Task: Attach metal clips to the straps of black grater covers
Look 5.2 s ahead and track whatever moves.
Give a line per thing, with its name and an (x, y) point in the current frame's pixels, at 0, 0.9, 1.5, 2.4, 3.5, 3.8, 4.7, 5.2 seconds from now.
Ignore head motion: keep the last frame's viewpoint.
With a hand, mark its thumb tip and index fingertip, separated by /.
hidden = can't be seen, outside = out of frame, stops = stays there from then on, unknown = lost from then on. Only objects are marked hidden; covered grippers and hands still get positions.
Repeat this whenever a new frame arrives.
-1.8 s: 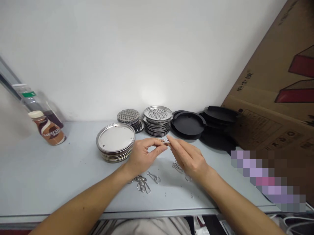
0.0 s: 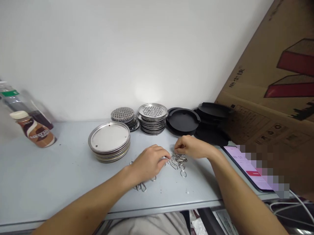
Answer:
small metal split ring: (167, 161) (161, 164) stops
small metal split ring: (154, 178) (155, 156) (156, 141) (155, 141) (155, 140) hidden hidden (156, 139)
left hand: (168, 162)/(172, 162) (160, 145)/(162, 138) (158, 143)/(158, 141) (159, 142)/(157, 139) (161, 144)/(161, 139) (158, 138)/(161, 138) (159, 140)/(162, 137) (160, 142)/(160, 135)
right hand: (178, 151)/(183, 157) (167, 129)/(162, 133) (161, 141)/(158, 138) (161, 145)/(158, 141) (162, 141)/(157, 138) (163, 141)/(155, 138) (163, 142)/(157, 138) (162, 142)/(158, 139)

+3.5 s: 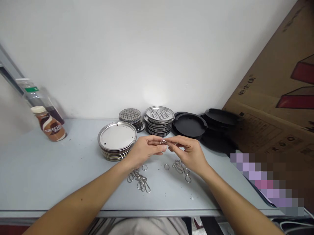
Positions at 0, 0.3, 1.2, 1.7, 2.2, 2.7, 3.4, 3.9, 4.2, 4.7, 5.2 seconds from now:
left hand: (168, 146)/(168, 142) (166, 140)/(169, 141) (166, 142)/(169, 140) (167, 144)/(167, 138) (169, 149)/(169, 140) (168, 145)/(169, 140) (170, 149)/(169, 140) (165, 138)/(169, 141) (170, 148)/(169, 141) (167, 144)/(166, 143) (167, 143)/(167, 138)

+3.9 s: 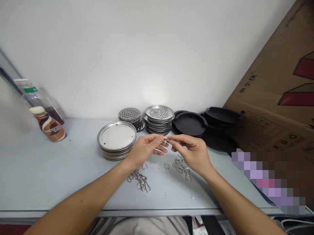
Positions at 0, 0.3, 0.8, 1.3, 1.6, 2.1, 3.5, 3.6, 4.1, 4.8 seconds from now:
silver metal snap clip: (165, 140) (162, 142) (164, 141) (164, 140) (165, 140) (165, 141) (166, 143) (165, 143) (165, 145) (179, 158)
small metal split ring: (166, 140) (165, 140) (165, 141) (165, 140) (167, 138) (166, 139) (165, 140) (164, 140) (164, 145) (169, 170)
left hand: (164, 137)/(169, 140) (170, 147)/(169, 141) (167, 143)/(166, 142) (166, 143)/(166, 138) (168, 144)/(170, 137) (166, 145)/(168, 139) (167, 146)/(171, 153) (167, 146)/(170, 154) (166, 152)/(169, 156) (162, 161)/(169, 159)
right hand: (171, 142)/(168, 139) (171, 143)/(167, 140) (171, 144)/(166, 141) (171, 144)/(168, 140) (172, 141)/(169, 138) (172, 141)/(168, 137) (174, 145)/(163, 139) (172, 145)/(162, 139) (166, 144)/(164, 146) (178, 156)/(180, 159)

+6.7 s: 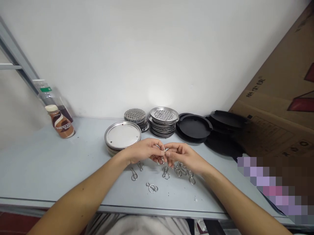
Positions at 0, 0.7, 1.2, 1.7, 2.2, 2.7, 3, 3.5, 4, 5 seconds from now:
silver snap clip with ring: (160, 159) (152, 163) (162, 152) (164, 151) (166, 144) (166, 148) (164, 151) (164, 151) (152, 172) (157, 169)
silver snap clip with ring: (166, 173) (164, 175) (168, 159) (169, 156) (172, 150) (168, 151) (167, 151) (167, 151) (164, 169) (163, 152)
left hand: (166, 155)/(165, 154) (153, 172)/(157, 168) (162, 156)/(167, 152) (167, 150)/(168, 149) (164, 145)/(167, 142) (166, 145)/(166, 145) (166, 143)/(166, 144) (164, 147)/(165, 146) (152, 168)/(154, 172) (171, 159)/(174, 153)
right hand: (166, 154)/(160, 151) (173, 177)/(167, 177) (173, 166)/(165, 163) (166, 155)/(161, 155) (171, 144)/(172, 150) (167, 149)/(167, 153) (166, 154)/(163, 154) (171, 148)/(171, 150) (166, 168)/(167, 171) (167, 149)/(165, 148)

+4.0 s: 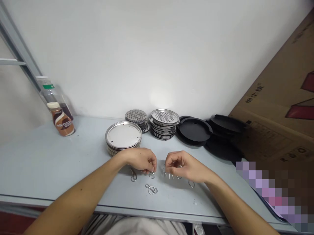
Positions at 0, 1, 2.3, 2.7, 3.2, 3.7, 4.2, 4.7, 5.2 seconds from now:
silver snap clip with ring: (152, 173) (158, 170) stops
silver snap clip with ring: (165, 170) (165, 152) (171, 156) (166, 149) (166, 147) (168, 149) (169, 149) (168, 147) (166, 149)
left hand: (152, 169)/(154, 173) (172, 160)/(175, 155) (171, 147)/(171, 157) (169, 145)/(170, 148) (169, 153)/(169, 147) (170, 150)/(170, 147) (170, 152)/(173, 146) (171, 152)/(170, 145) (165, 147)/(166, 145)
right hand: (166, 170)/(168, 172) (168, 150)/(166, 149) (171, 145)/(172, 145) (167, 151)/(166, 152) (171, 149)/(169, 146) (169, 149)/(166, 147) (170, 148)/(168, 148) stops

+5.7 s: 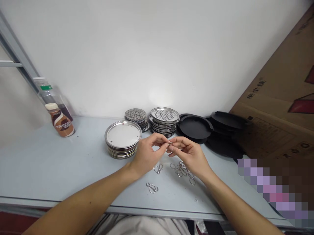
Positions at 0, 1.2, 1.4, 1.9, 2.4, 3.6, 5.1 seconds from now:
silver snap clip with ring: (169, 144) (171, 142) (172, 143) (171, 142) (171, 142) (172, 142) (181, 146)
left hand: (168, 144)/(169, 143) (172, 145)/(175, 148) (172, 146)/(177, 150) (171, 146)/(175, 147) (171, 146)/(172, 145) (173, 146)/(175, 140) (178, 163)/(180, 153)
right hand: (170, 146)/(169, 142) (178, 147)/(172, 139) (177, 146)/(171, 139) (177, 145)/(170, 140) (177, 147)/(171, 138) (180, 149)/(173, 138) (183, 147)/(180, 151)

